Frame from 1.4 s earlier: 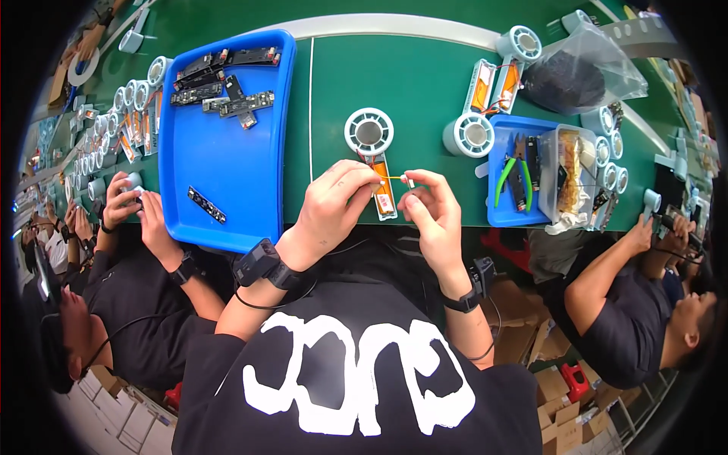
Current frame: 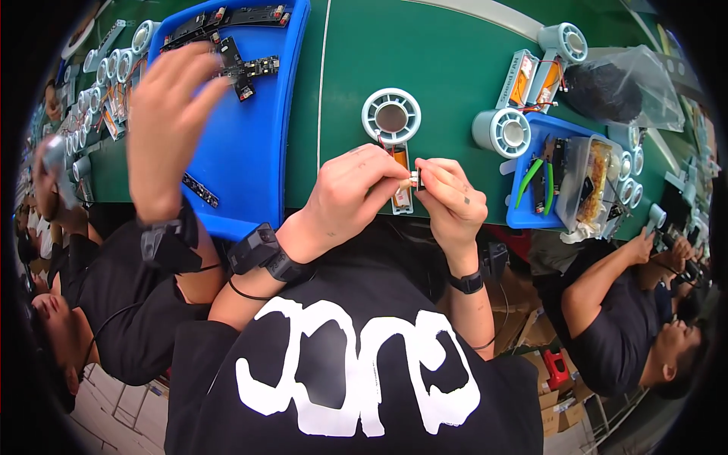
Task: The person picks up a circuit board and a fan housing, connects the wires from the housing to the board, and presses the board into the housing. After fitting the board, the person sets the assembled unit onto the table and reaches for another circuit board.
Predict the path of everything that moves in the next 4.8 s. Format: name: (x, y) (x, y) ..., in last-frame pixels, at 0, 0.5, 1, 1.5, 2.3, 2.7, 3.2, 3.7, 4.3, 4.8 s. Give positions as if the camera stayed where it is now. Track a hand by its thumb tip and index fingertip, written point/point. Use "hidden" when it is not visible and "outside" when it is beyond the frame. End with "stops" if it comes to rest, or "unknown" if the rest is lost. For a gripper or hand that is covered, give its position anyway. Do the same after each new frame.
narrow black circuit board: (420, 180) (417, 184) (419, 183) (440, 155) (427, 173) (429, 175) (427, 171) (426, 175) (429, 177) (422, 164)
left hand: (394, 179)/(398, 173) (400, 180)/(409, 170) (405, 183)/(411, 171) (382, 150)/(376, 142) (402, 172)/(410, 165) (406, 171)/(410, 164) (405, 171)/(410, 163) (401, 171)/(416, 164) (393, 165)/(398, 147) (386, 159)/(393, 149)
right hand: (413, 190)/(416, 170) (414, 200)/(412, 169) (416, 200)/(412, 169) (432, 171)/(442, 143) (419, 189)/(429, 166) (423, 190)/(431, 166) (424, 186)/(428, 163) (424, 189)/(425, 166) (427, 170)/(422, 151) (422, 172)/(422, 154)

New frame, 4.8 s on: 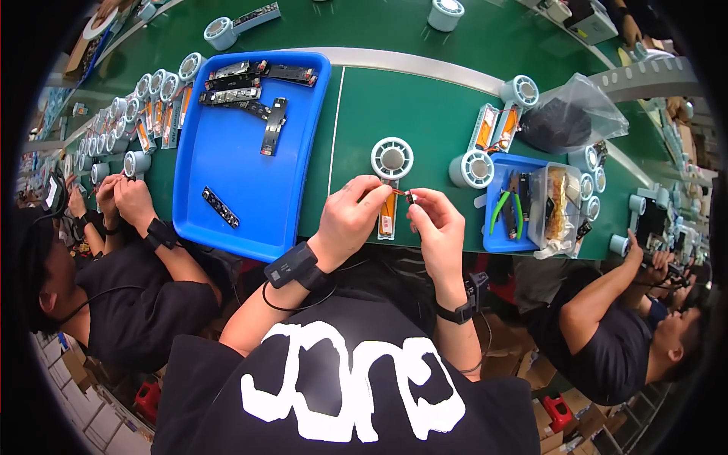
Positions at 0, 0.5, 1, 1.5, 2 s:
left hand: (383, 195)/(388, 186) (385, 191)/(387, 180) (383, 207)/(389, 185) (372, 209)/(379, 182) (378, 216)/(390, 190)
right hand: (411, 206)/(410, 192) (402, 212)/(406, 197) (399, 205)/(407, 190) (395, 196)/(402, 183) (395, 189)/(405, 179)

